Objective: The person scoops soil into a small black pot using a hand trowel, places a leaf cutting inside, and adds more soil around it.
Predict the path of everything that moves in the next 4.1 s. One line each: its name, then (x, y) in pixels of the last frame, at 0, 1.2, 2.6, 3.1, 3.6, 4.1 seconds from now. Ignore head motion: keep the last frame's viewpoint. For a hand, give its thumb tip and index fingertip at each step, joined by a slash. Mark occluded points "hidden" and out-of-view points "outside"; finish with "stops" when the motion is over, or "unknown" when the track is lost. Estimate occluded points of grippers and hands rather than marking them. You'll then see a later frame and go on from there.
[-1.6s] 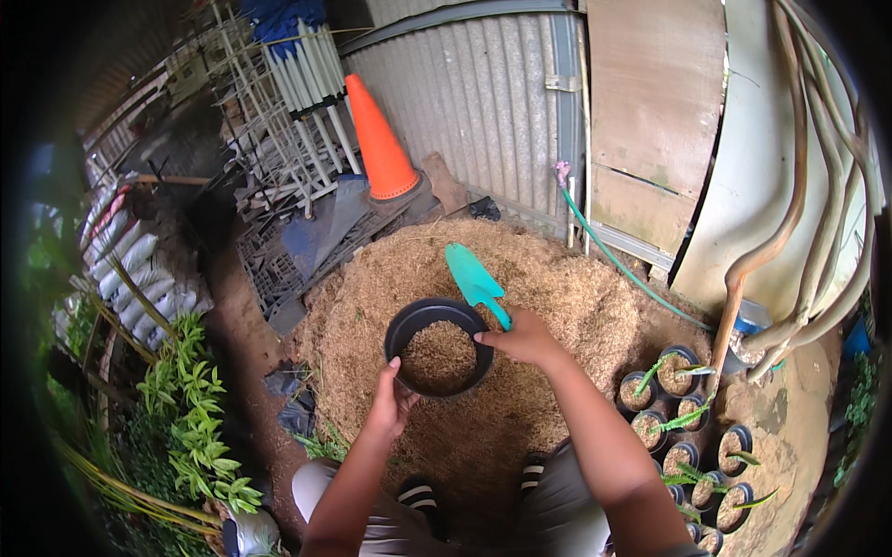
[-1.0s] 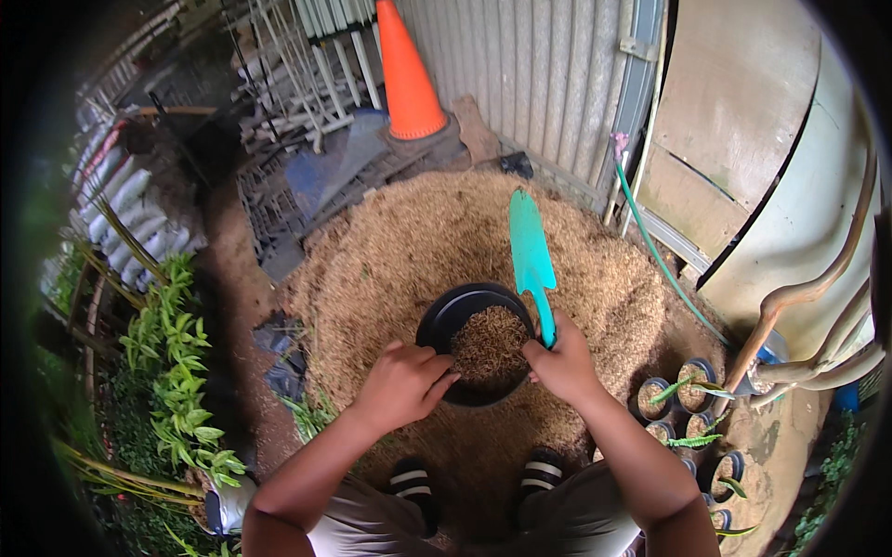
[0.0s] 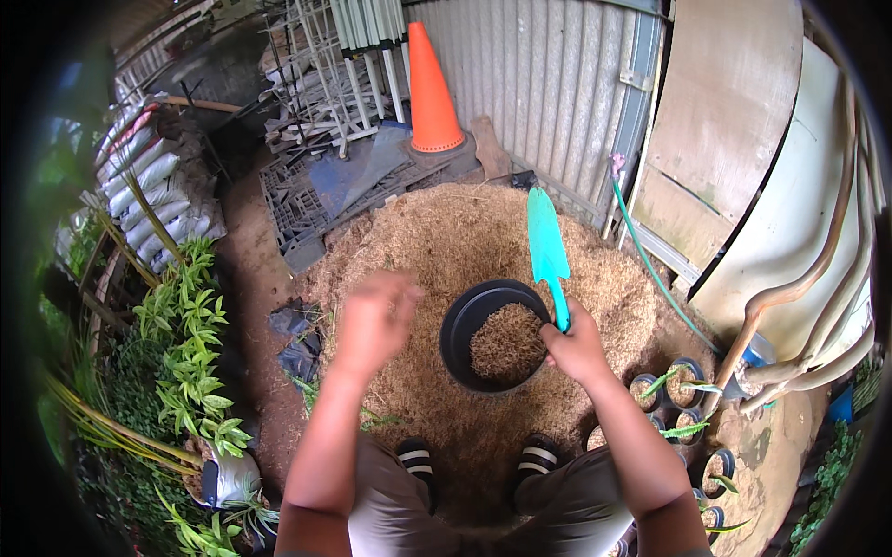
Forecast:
small black plastic pot: (495, 336) (470, 339) (441, 426) stops
teal hand trowel: (549, 256) (583, 347) (425, 384) (424, 400) (442, 402) (441, 376)
small black plastic pot: hidden hidden (377, 480) (356, 438) (351, 489) hidden
left hand: (413, 294)/(411, 278) (407, 297)/(400, 285) (352, 479)/(344, 466) (339, 462)/(340, 464) (333, 495)/(329, 487) (309, 424)/(308, 420)
right hand: (545, 326)/(551, 320) (530, 303)/(538, 300) (498, 389)/(505, 387) (497, 394)/(502, 396) (495, 408)/(503, 407) (486, 395)/(493, 391)

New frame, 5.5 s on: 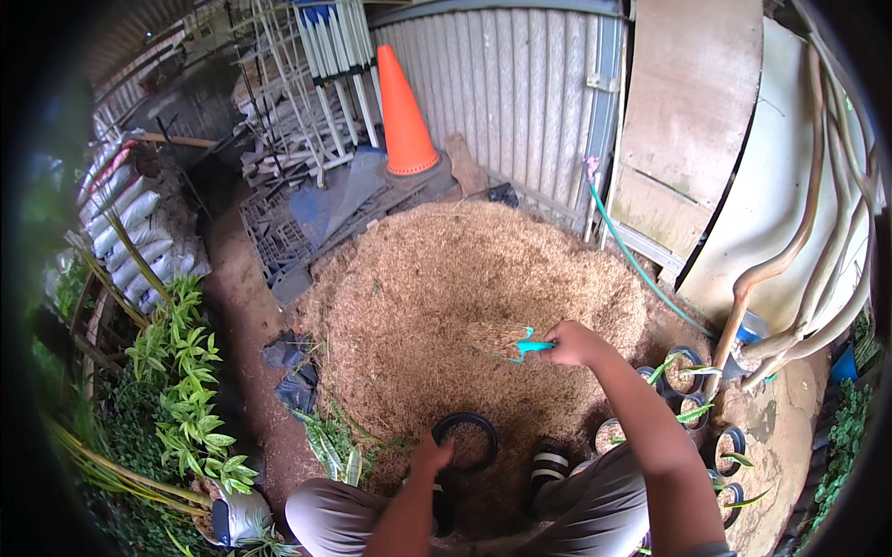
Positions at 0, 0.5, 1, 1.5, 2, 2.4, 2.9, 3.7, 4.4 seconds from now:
small black plastic pot: (466, 441) (470, 453) (470, 453) (470, 453) (482, 376) (476, 340) (474, 331) (482, 455) (485, 453)
teal hand trowel: (513, 343) (538, 374) (522, 386) (485, 384) stops
left hand: (451, 439)/(422, 432) (430, 447)/(418, 454) (409, 392)/(399, 378) (433, 386)/(419, 362) (411, 340)/(405, 334) (444, 350)/(444, 337) (437, 348)/(438, 333) (454, 455)/(456, 449) (326, 455)/(321, 457)
right hand: (541, 358)/(550, 354) (561, 387)/(570, 391) (547, 409)/(551, 398) (509, 426)/(526, 414) (521, 371)/(516, 360) (531, 320)/(523, 319) (524, 302)/(508, 312) (516, 450)/(518, 455) (484, 359)/(474, 353)

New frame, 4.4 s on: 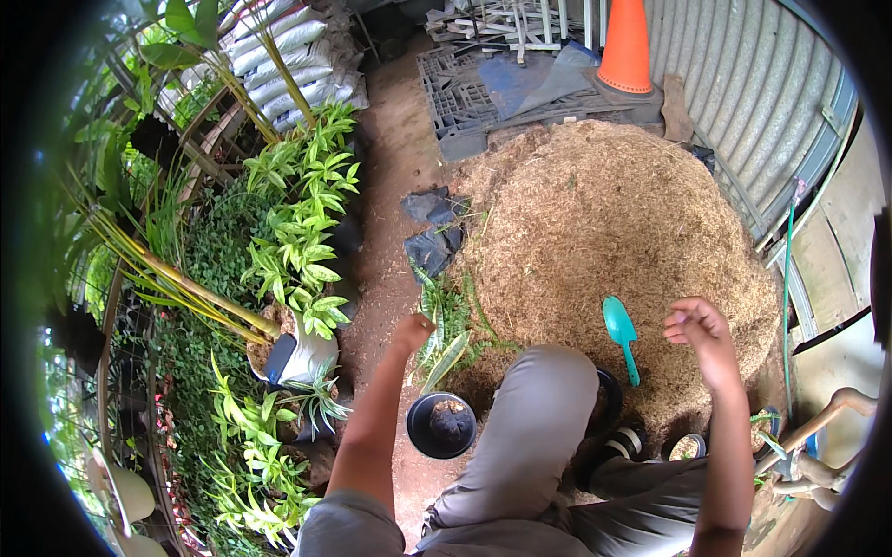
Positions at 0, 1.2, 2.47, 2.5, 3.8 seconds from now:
small black plastic pot: (606, 398) (606, 398) (606, 398) (606, 398) (692, 302)
striped green leaf cutting: hidden hidden (698, 264) (699, 265) (723, 302)
left hand: (434, 325)/(427, 324) (436, 347)/(431, 347) (666, 284)/(669, 281) (663, 288)/(665, 286) (632, 289)/(629, 295)
right hand: (680, 319)/(672, 308) (545, 362)/(539, 355) (716, 251)/(705, 255) (719, 250)/(710, 255) (713, 312)/(712, 314)

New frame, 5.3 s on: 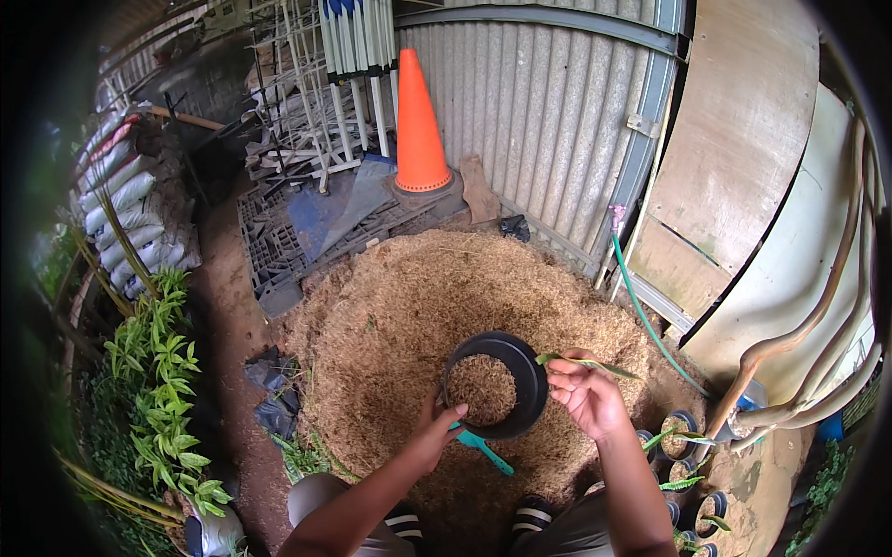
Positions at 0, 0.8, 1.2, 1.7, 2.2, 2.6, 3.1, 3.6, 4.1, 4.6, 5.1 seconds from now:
small black plastic pot: (495, 384) (523, 461) (537, 474) (527, 493) (512, 497) (493, 495) (478, 501) (500, 489) (516, 482) (540, 474) (541, 468)
striped green leaf cutting: (587, 365) (563, 457) (551, 469) (552, 473) (520, 478) (502, 465) (491, 467) (475, 455) (495, 459) (515, 441) (527, 434)
left hand: (462, 405)/(440, 388) (480, 483)/(450, 441) (490, 486)/(462, 452) (492, 489)/(465, 457) (474, 490)/(452, 457) (453, 494)/(437, 461) (452, 492)/(432, 459) (454, 478)/(438, 448) (455, 470)/(452, 452) (465, 457)/(469, 448) (469, 457)/(472, 444)
right hand: (576, 370)/(565, 357) (525, 457)/(520, 453) (523, 468)/(519, 461) (524, 470)/(518, 466) (501, 476)/(495, 471) (487, 463)/(480, 456) (480, 463)/(470, 455) (485, 454)/(488, 445) (488, 452)/(492, 435) (506, 426)/(504, 414) (521, 418)/(522, 405)

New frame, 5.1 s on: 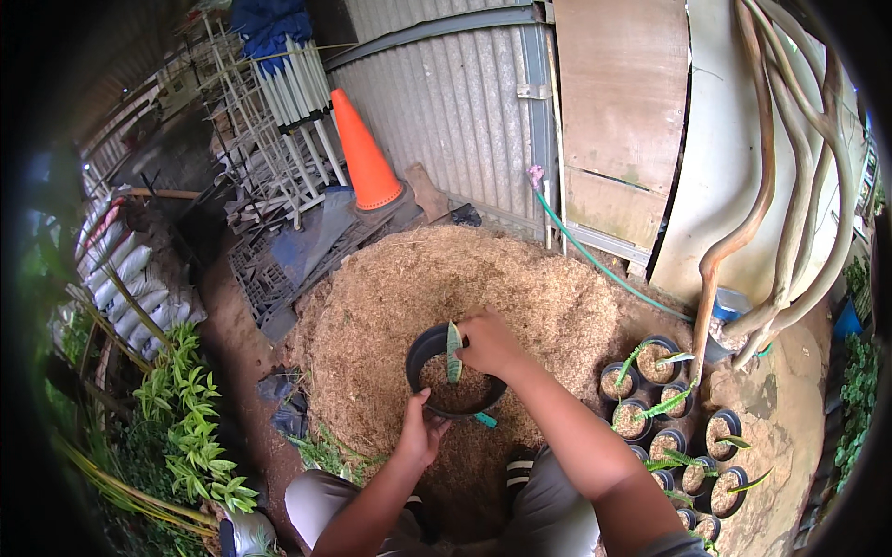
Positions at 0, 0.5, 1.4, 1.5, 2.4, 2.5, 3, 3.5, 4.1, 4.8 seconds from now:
small black plastic pot: (456, 369) (445, 442) (448, 467) stops
teal hand trowel: (482, 418) (482, 418) (482, 418) (482, 418) (482, 418) (482, 418) (482, 418) (482, 418) (482, 418) (452, 398)
striped green leaf cutting: (454, 354) (450, 434) hidden hidden (448, 466) (448, 465) (438, 465) stops
left hand: (424, 391)/(436, 389) (428, 453)/(444, 448) unknown
right hand: (460, 350)/(459, 340) (458, 436)/(463, 430) (465, 464)/(463, 458) (464, 466)/(462, 460) (467, 465)/(472, 458) (467, 471)/(470, 464) (466, 476)/(467, 475) (442, 496)/(444, 491) (469, 482)/(472, 483) (481, 423)/(486, 412)

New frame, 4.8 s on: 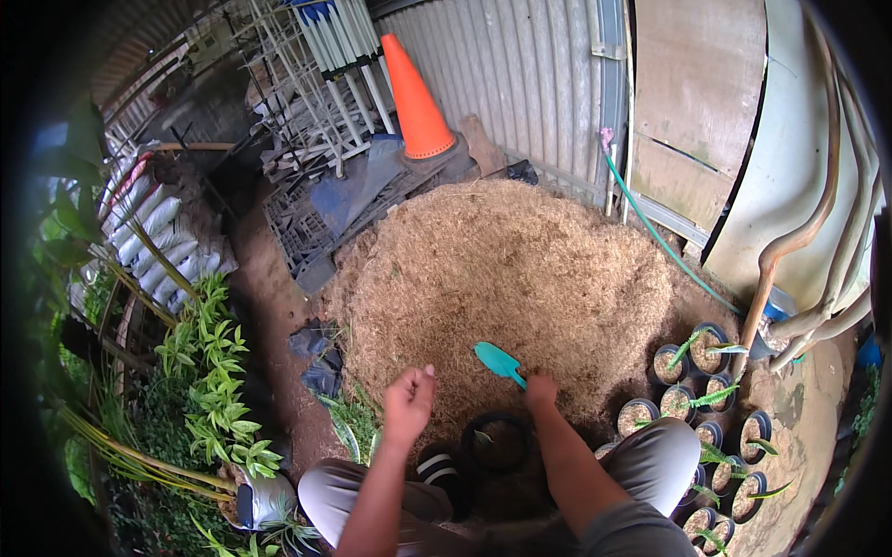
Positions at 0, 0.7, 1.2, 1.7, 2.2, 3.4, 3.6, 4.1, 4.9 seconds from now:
teal hand trowel: (502, 365) (539, 381) (519, 380) (529, 265) (501, 288) (485, 310) (484, 313) (493, 297) (483, 300)
left hand: (434, 377)/(432, 390) (452, 373)/(439, 344) (446, 366)/(438, 340) (459, 319)/(458, 312) (479, 314)/(467, 315) (458, 304)/(456, 292) (471, 315)/(472, 305) (482, 327)/(465, 333) (484, 321)/(478, 319)
right hand: (524, 392)/(531, 381) (548, 394)/(559, 393) (529, 392)/(539, 390) (545, 291)/(557, 299) (520, 304)/(535, 320) (510, 325)/(524, 332) (511, 327)/(524, 333) (516, 317)/(529, 324) (509, 320)/(524, 329)

